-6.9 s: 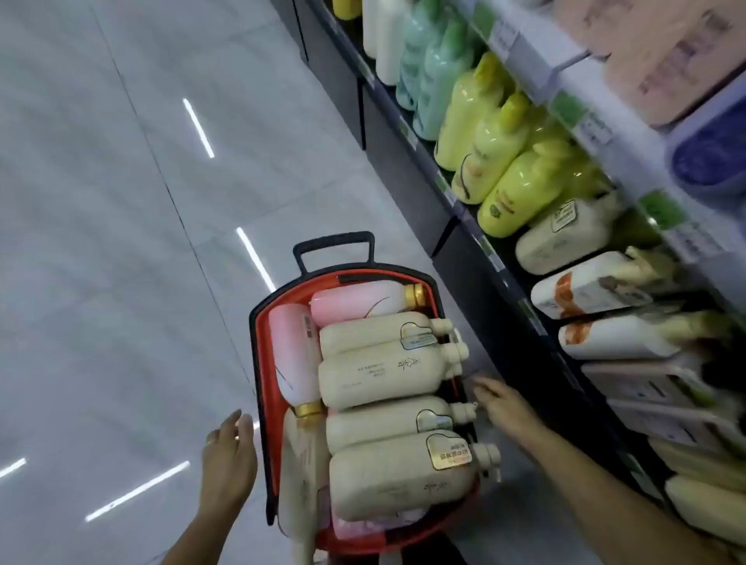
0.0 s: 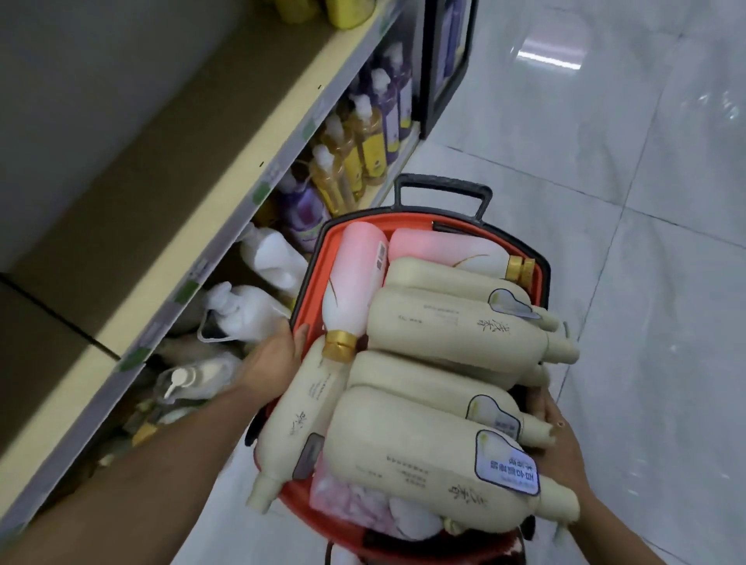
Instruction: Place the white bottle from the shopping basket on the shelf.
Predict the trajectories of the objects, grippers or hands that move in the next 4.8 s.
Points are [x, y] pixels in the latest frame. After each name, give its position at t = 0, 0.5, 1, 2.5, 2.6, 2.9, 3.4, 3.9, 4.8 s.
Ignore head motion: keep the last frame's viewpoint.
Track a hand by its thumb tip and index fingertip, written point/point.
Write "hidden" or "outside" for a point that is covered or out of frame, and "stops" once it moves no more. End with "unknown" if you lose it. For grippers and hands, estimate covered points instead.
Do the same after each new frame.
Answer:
red shopping basket: [408, 379] [381, 354] [387, 345] [433, 382] stops
cream white pump bottle: [441, 463] [441, 463] [441, 463] [392, 386] [373, 365] [266, 348] [246, 345] [234, 347] [208, 355]
cream white pump bottle: [464, 332] [464, 332] [464, 332] [464, 332] [464, 332] [464, 332] [413, 306] [354, 304] [353, 219]
left hand: [303, 326]/[292, 342] [281, 293]/[263, 303] [272, 326]/[264, 300] [397, 454]/[396, 367] [383, 429]/[376, 351] [337, 408]/[281, 350] [289, 378]/[252, 335] [283, 358]/[250, 326] [225, 375]/[229, 330]

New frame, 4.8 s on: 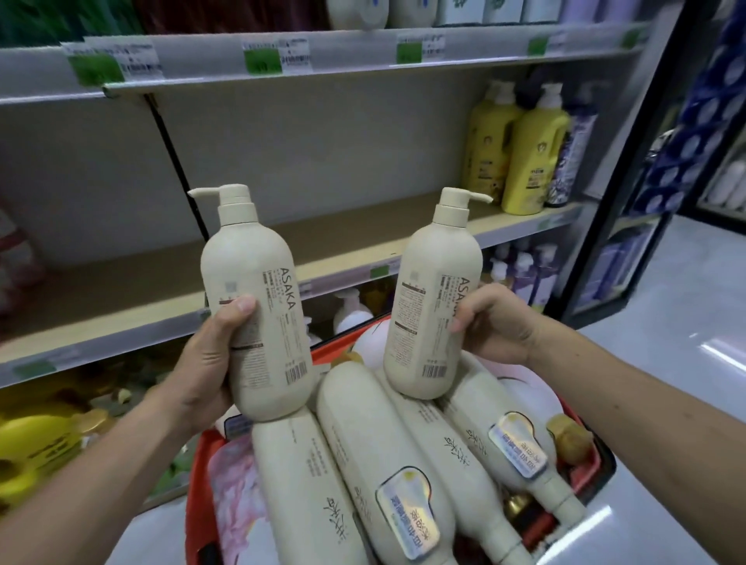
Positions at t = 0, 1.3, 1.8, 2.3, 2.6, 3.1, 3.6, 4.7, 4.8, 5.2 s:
cream white pump bottle: [256, 312] [190, 305] [90, 280] [76, 247] [77, 242] [70, 233] [68, 218] [76, 214] [69, 213] [66, 211]
cream white pump bottle: [431, 303] [316, 264] [177, 259] [152, 238] [150, 229] [141, 219] [135, 207] [142, 204] stops
left hand: [255, 303]/[284, 287] [166, 283]/[194, 286] [82, 262]/[82, 260] [74, 235]/[70, 241] [83, 240]/[55, 229] [86, 238]/[44, 220] [81, 230]/[43, 210] [105, 250]/[56, 232] [105, 250]/[44, 234] [95, 247]/[46, 232]
right hand: [452, 336]/[413, 303] [286, 250]/[293, 251] [124, 247]/[164, 230] [117, 240]/[149, 215] [119, 234]/[148, 207] [112, 231]/[140, 200] [115, 221]/[138, 188] [135, 241]/[160, 219] [136, 240]/[161, 221] [137, 242]/[158, 225]

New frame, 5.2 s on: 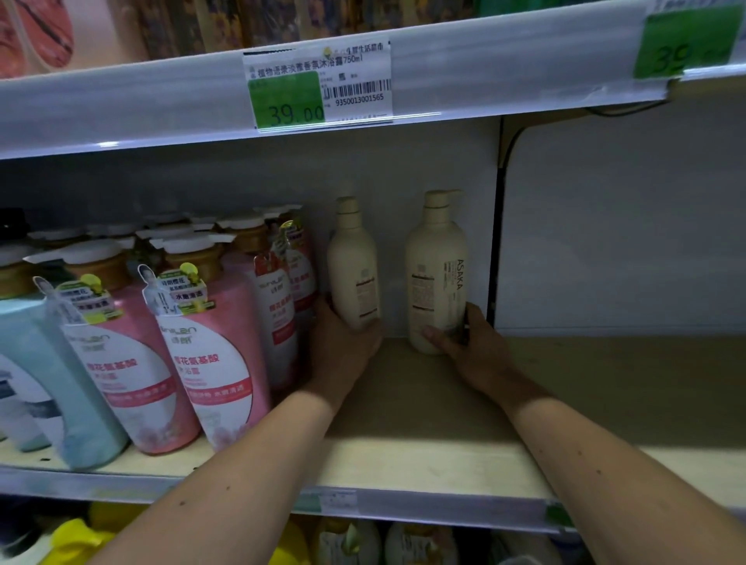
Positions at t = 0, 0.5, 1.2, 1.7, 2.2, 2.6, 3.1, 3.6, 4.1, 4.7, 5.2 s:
cream white pump bottle: [437, 280] [436, 279] [436, 279] [437, 279] [443, 279] [440, 283] [414, 284] [422, 271] [419, 272] [420, 271] [418, 277]
left hand: [379, 324]/[338, 297] [383, 329]/[337, 299] [394, 324]/[334, 303] [376, 324]/[324, 309] [377, 324]/[320, 308] [378, 324]/[318, 307] [377, 325]/[320, 306] [379, 326]/[327, 315] [376, 328]/[327, 314] [377, 328]/[325, 314] [390, 359]/[345, 347]
right hand: [426, 328]/[446, 308] [427, 328]/[445, 306] [427, 327]/[445, 304] [425, 328]/[446, 304] [420, 335]/[465, 308] [412, 334]/[457, 300] [401, 335]/[429, 277] [381, 324]/[442, 293] [389, 326]/[439, 305] [395, 327]/[441, 314] [515, 368]/[532, 337]

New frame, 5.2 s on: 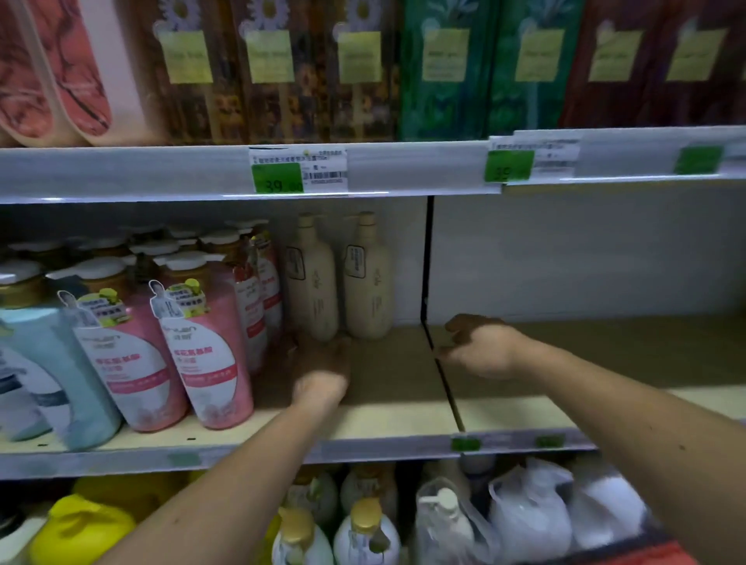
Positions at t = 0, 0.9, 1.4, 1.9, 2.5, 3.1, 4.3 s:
cream white pump bottle: hidden hidden outside hidden outside [476, 409] [321, 296]

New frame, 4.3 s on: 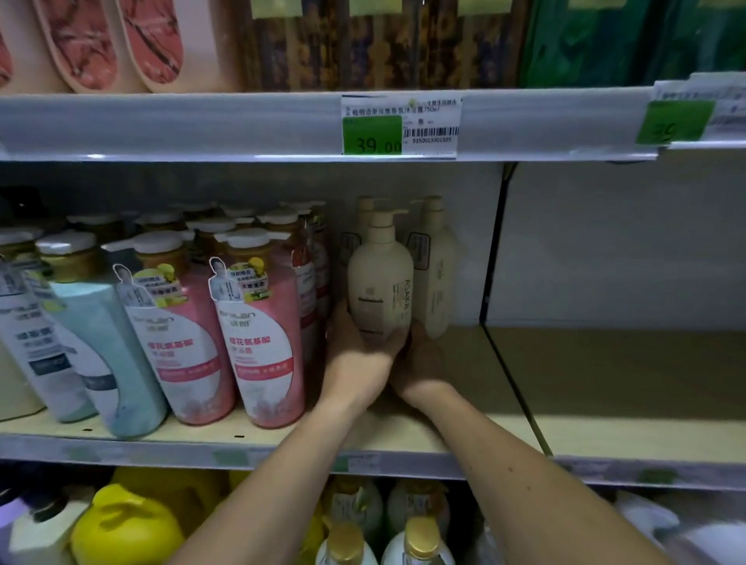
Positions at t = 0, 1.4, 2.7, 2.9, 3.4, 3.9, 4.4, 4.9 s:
cream white pump bottle: [380, 289] [368, 294] [360, 291] [362, 289] [363, 290] [363, 286] [363, 288] [368, 291]
left hand: [406, 326]/[359, 294] [374, 341]/[340, 308] [370, 339]/[325, 305] [371, 338]/[327, 304] [367, 344]/[326, 304] [364, 338]/[326, 308] [363, 334]/[332, 307] [350, 360]/[336, 340]
right hand: [375, 344]/[390, 329] [357, 376]/[381, 325] [382, 368]/[388, 309] [381, 370]/[390, 306] [381, 369]/[390, 308] [385, 371]/[388, 322] [393, 369]/[390, 326] [404, 377]/[403, 369]

